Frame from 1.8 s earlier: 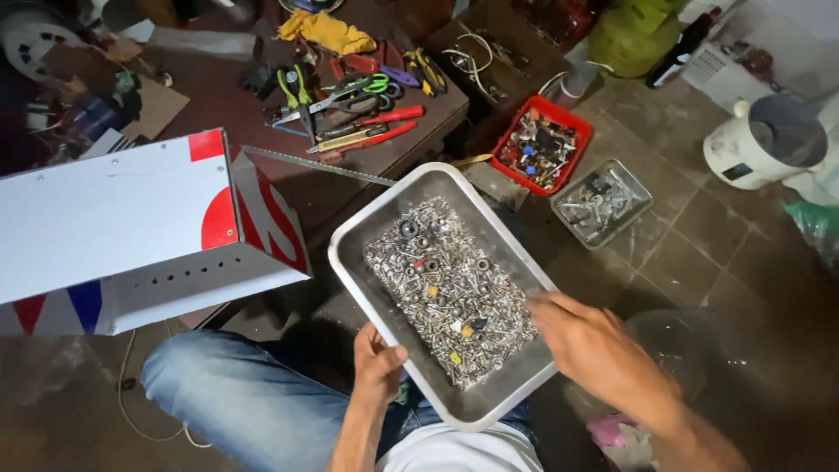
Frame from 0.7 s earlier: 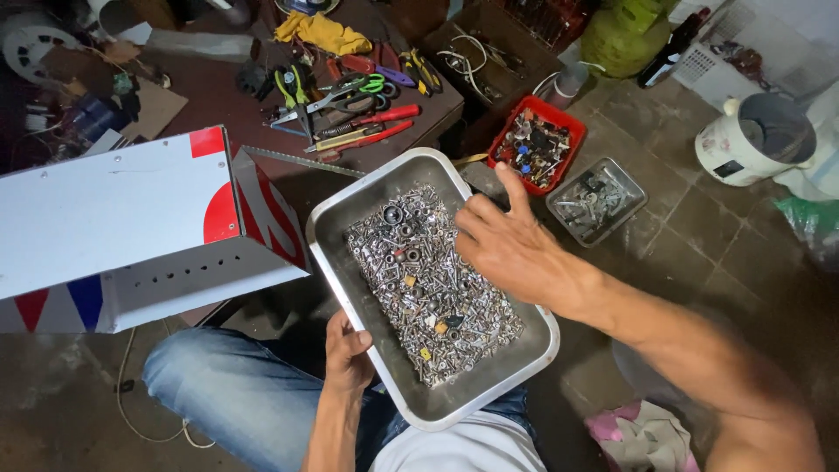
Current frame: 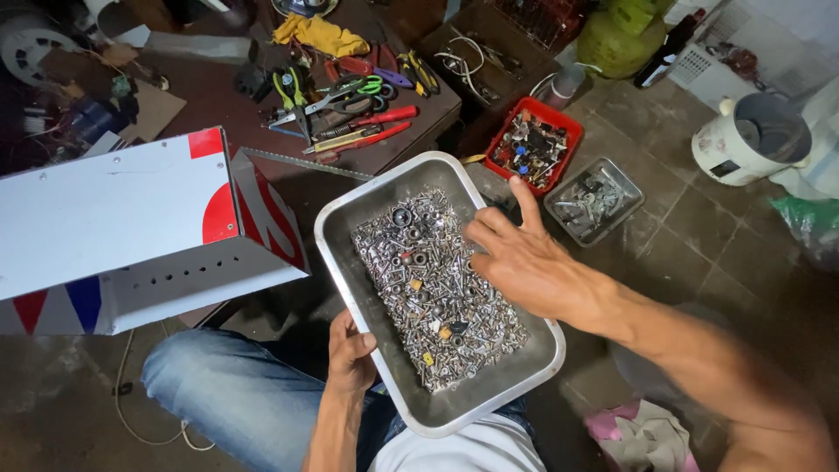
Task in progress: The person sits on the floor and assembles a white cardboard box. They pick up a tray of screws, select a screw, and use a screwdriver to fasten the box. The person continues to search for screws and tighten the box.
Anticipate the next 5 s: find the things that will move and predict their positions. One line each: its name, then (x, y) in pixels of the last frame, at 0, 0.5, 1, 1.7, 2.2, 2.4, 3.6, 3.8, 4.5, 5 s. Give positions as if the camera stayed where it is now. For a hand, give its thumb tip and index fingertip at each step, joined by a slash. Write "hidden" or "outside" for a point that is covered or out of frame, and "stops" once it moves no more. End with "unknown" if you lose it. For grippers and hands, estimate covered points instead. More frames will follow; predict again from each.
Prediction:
metal tray of screws: (439, 292) (434, 282) (439, 280) (444, 281) (440, 282) (442, 281) (454, 283) (463, 287) (458, 294) (451, 292)
left hand: (375, 338)/(383, 326) (376, 331)/(387, 314) (373, 331)/(382, 312) (378, 327)/(390, 307) (380, 326)/(389, 305) (378, 326)/(385, 307) (384, 330)/(392, 309) (392, 333)/(397, 311) (385, 344)/(401, 310) (381, 340)/(397, 309)
right hand: (519, 269)/(496, 272) (476, 361)/(445, 343) (475, 281)/(460, 287) (481, 305)/(444, 318) (480, 328)/(435, 335) (492, 343)/(484, 347) (494, 308)/(467, 317) (476, 298)/(417, 298) (470, 297)/(422, 300) (485, 317)/(423, 327)

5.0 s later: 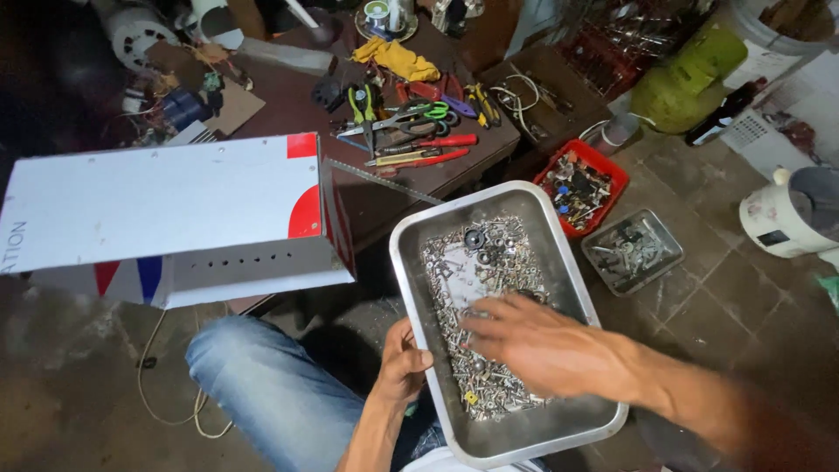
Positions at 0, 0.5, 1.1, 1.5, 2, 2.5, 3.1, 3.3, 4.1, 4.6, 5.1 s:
metal tray of screws: (506, 323) (505, 312) (503, 311) (502, 311) (503, 312) (503, 313) (498, 309) (496, 307) (497, 305) (501, 305) (514, 311)
left hand: (432, 358)/(448, 330) (436, 348)/(437, 336) (441, 347)/(442, 336) (441, 347)/(438, 336) (442, 349)/(440, 338) (447, 350)/(443, 340) (442, 345)/(442, 335) (439, 345)/(439, 332) (437, 344)/(439, 331) (444, 344)/(445, 331) (451, 347)/(458, 327)
right hand: (534, 353)/(470, 352) (551, 286)/(497, 261) (515, 348)/(476, 334) (539, 321)/(510, 318) (559, 272)/(560, 256) (516, 300)/(514, 263) (500, 367)/(469, 345) (514, 375)/(485, 362) (575, 323)/(584, 300) (517, 389)/(477, 339) (512, 352)/(482, 350)

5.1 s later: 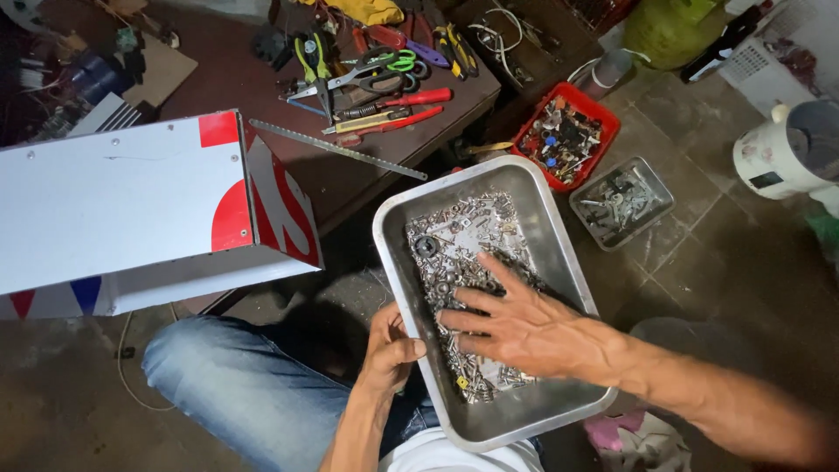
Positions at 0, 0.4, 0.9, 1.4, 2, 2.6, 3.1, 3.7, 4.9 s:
metal tray of screws: (493, 302) (497, 304) (500, 308) (503, 307) (493, 289) (490, 289) (487, 291) (498, 296) (515, 313)
left hand: (423, 347)/(432, 322) (423, 347)/(435, 320) (425, 350)/(434, 326) (431, 346)/(437, 321) (417, 336)/(427, 313) (415, 336)/(427, 315) (410, 336)/(425, 318) (417, 337)/(431, 320) (427, 347)/(444, 331)
right hand: (492, 342)/(460, 343) (496, 334)/(461, 333) (489, 276)/(483, 281) (473, 241)/(476, 250) (507, 309)/(492, 314) (533, 313)/(517, 330) (554, 292)/(534, 299) (525, 320)/(528, 297) (510, 278)/(523, 264)

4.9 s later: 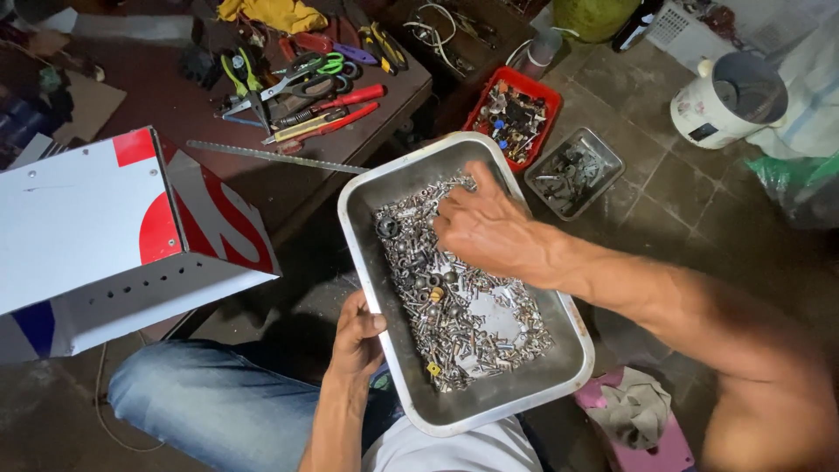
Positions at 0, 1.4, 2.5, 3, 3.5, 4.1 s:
left hand: (384, 328)/(399, 311) (388, 323)/(398, 305) (386, 316)/(398, 295) (386, 317)/(396, 297) (383, 317)/(394, 297) (396, 312)/(405, 293)
right hand: (453, 249)/(463, 234) (489, 290)/(491, 293) (473, 283)/(479, 286) (482, 286)/(484, 284) (489, 269)/(484, 262) (542, 269)/(542, 263)

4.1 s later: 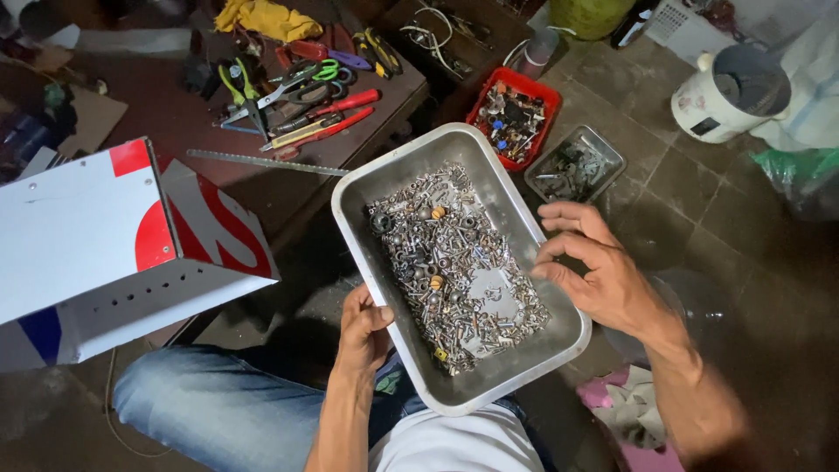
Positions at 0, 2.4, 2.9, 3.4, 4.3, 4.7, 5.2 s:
screwdriver: hidden hidden hidden (289, 27) (253, 319) (253, 319) (243, 306)
small screw: (531, 274) hidden hidden hidden (260, 315) (255, 314) (252, 297)
left hand: (393, 317)/(402, 297) (382, 236)/(399, 230) unknown
right hand: (535, 270)/(535, 264) (392, 238)/(384, 238) (295, 53)/(291, 42) (298, 38)/(282, 31) (288, 324)/(260, 308) (293, 326)/(265, 307) (290, 306)/(249, 292)

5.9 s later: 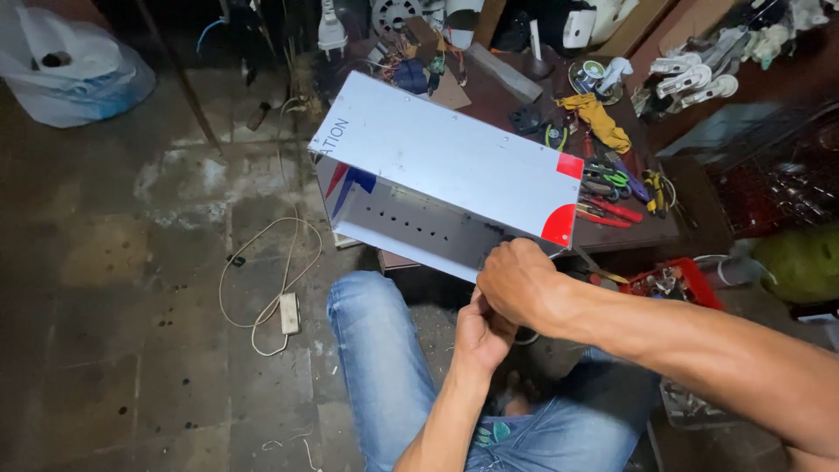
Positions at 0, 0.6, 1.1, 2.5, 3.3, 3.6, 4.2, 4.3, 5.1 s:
left hand: (489, 289)/(485, 274) (501, 302)/(483, 288) (497, 298)/(484, 291) (479, 283)/(475, 285) (478, 277)/(484, 278) (474, 281)/(484, 282) (470, 282)/(483, 281) (468, 282)/(480, 284) (482, 270)/(490, 273)
right hand: (495, 288)/(508, 288) (489, 271)/(505, 280) (490, 267)/(504, 279) (499, 269)/(516, 282) (498, 272)/(510, 275) (497, 275)/(506, 273) (497, 272)/(492, 266) (498, 273)/(490, 268) (483, 263)/(493, 275)

